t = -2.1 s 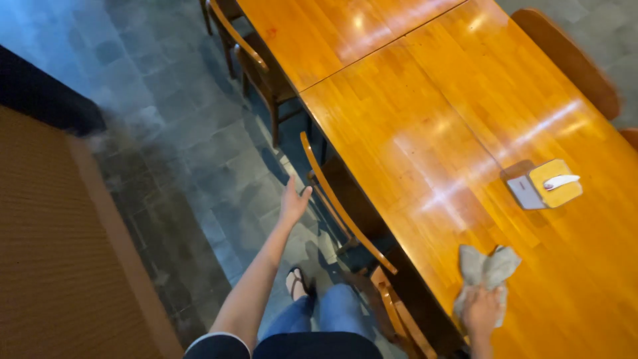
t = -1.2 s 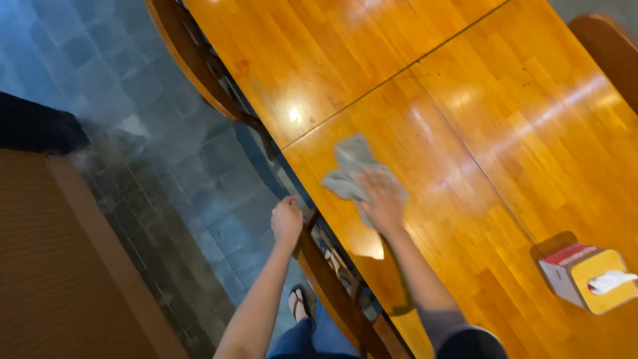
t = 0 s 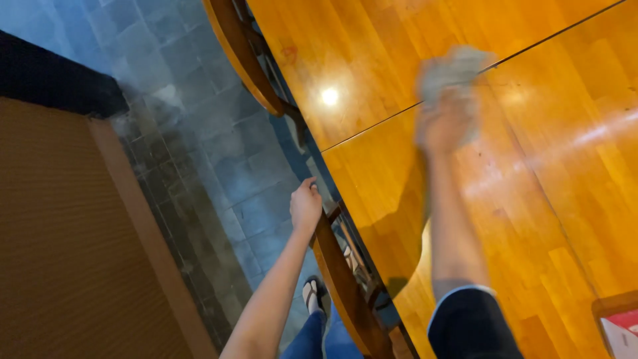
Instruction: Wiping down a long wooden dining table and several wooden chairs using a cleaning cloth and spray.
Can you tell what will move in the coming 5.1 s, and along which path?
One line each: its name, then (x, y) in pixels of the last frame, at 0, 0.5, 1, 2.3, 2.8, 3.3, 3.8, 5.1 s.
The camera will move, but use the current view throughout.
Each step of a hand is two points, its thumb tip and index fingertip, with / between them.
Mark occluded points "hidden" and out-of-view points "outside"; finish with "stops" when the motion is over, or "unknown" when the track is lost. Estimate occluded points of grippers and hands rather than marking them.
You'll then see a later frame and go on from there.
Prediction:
grey cleaning cloth: (451, 88) (496, 200) (390, 237) (542, 358) (426, 295) (336, 165) (420, 231) (373, 316)
wooden chair with oval backrest: (347, 284) (347, 284) (347, 284) (347, 284) (347, 284) (330, 296) (317, 313) (328, 354)
left hand: (315, 187)/(315, 180) (316, 192)/(320, 186) (316, 200)/(298, 184) (330, 227)/(301, 209) (310, 222)/(284, 208) (307, 240)/(289, 229) (285, 266)/(270, 254) (234, 339)/(229, 322)
right hand: (426, 114)/(449, 93) (470, 222)/(484, 212) (393, 266)/(404, 243) (512, 358)/outside (416, 332)/(418, 302) (326, 191)/(329, 164) (411, 252)/(421, 231) (381, 328)/(376, 316)

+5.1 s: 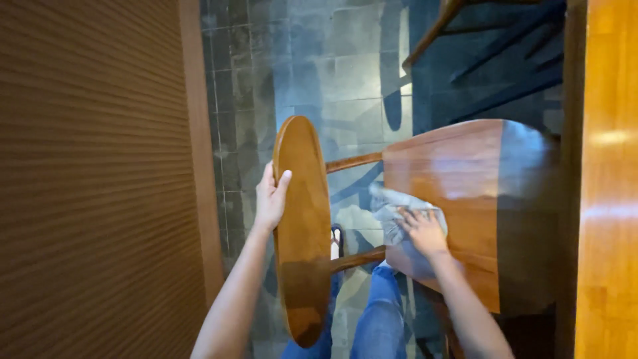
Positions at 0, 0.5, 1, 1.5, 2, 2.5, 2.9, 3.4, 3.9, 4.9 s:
grey cleaning cloth: (405, 212) (456, 203) (497, 262) (433, 160) (343, 226) (354, 67) (399, 189) (444, 123) (462, 17) (445, 36)
wooden chair with oval backrest: (384, 214) (388, 214) (383, 216) (401, 227) (398, 226) (405, 203) (416, 139) (446, 74) (431, 80) (431, 80)
left hand: (289, 173)/(284, 158) (295, 171)/(293, 158) (296, 174)/(293, 161) (321, 177)/(319, 162) (315, 178)/(318, 164) (329, 138)/(327, 115) (402, 88)/(379, 55) (456, 37)/outside (381, 67)/(377, 58) (359, 50)/(360, 41)
right hand: (412, 224)/(407, 214) (454, 219)/(457, 204) (477, 268)/(489, 263) (425, 167)/(421, 153) (333, 259)/(338, 232) (345, 110)/(369, 77) (393, 215)/(389, 216) (444, 158)/(454, 129) (454, 46)/(483, 3) (436, 72)/(464, 30)

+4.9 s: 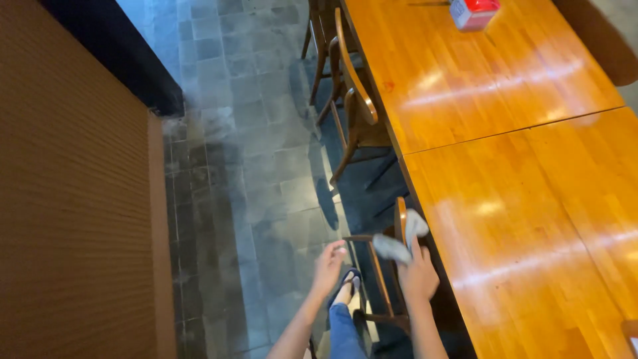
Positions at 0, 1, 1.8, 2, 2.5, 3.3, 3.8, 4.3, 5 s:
grey cleaning cloth: (403, 239) (470, 169) (459, 157) (456, 154) (432, 174) (469, 173) (349, 147) (452, 111) (324, 60)
left hand: (342, 251)/(342, 242) (416, 211)/(404, 184) (388, 156)/(392, 146) (354, 118)/(356, 109) (326, 101)/(326, 92) (322, 89)/(312, 70) (319, 83)/(310, 65) stops
right hand: (403, 265)/(414, 236) (456, 194)/(469, 181) unknown

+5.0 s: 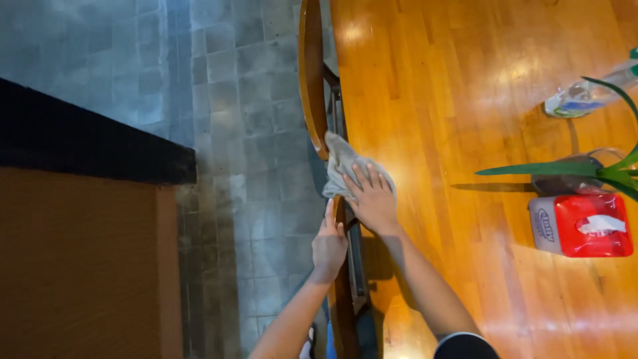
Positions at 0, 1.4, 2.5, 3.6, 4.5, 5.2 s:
grey cleaning cloth: (352, 173) hidden (378, 174) (483, 186) (427, 255) (533, 311)

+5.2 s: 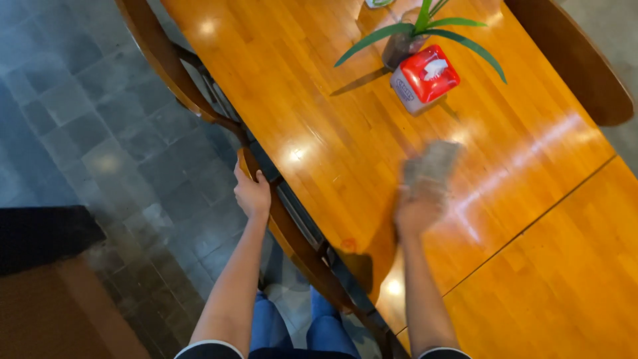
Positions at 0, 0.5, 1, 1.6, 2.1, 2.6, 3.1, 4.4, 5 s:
grey cleaning cloth: (430, 174) (476, 270) (327, 131) (475, 179) (489, 180) (486, 185) (479, 192) (393, 168) (484, 308)
clear spray bottle with white and green nozzle: (379, 3) (379, 3) (379, 3) (379, 3) (379, 3) outside (324, 79) (286, 93) (312, 104)
left hand: (259, 170)/(235, 156) (290, 166)/(268, 156) (296, 152)/(280, 145) (309, 163)/(296, 141) (394, 12)/outside outside (317, 76)/(300, 59) (295, 88)/(292, 75) (319, 134)/(303, 114)
right hand: (403, 189)/(429, 181) (449, 287)/(466, 274) (320, 160)/(322, 139) (447, 191)/(468, 183) (465, 194)/(488, 188) (460, 199)/(484, 191) (456, 204)/(480, 198) (370, 173)/(389, 164) (444, 283)/(464, 284)

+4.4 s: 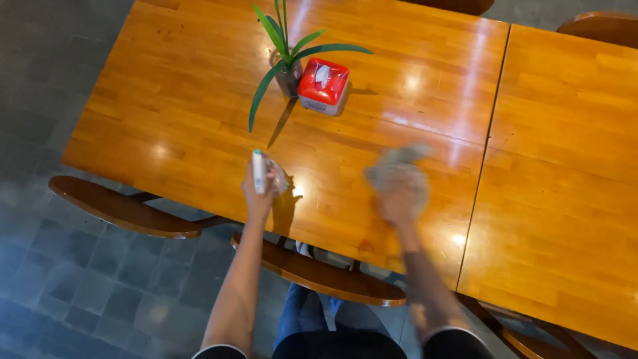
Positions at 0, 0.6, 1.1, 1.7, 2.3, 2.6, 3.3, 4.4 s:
grey cleaning cloth: (399, 176) (561, 260) (466, 151) (475, 122) (432, 144) (463, 113) (457, 96) (548, 127)
clear spray bottle with white and green nozzle: (267, 176) (293, 164) stops
left hand: (275, 169)/(264, 156) (321, 194)/(297, 187) (352, 151)/(344, 135) stops
right hand: (381, 192)/(393, 173) (509, 256)/(528, 246) (468, 179)/(477, 162) (471, 147)/(482, 131) (429, 156)/(444, 142) (449, 129)/(465, 115) (439, 102)/(456, 91) (535, 133)/(543, 126)

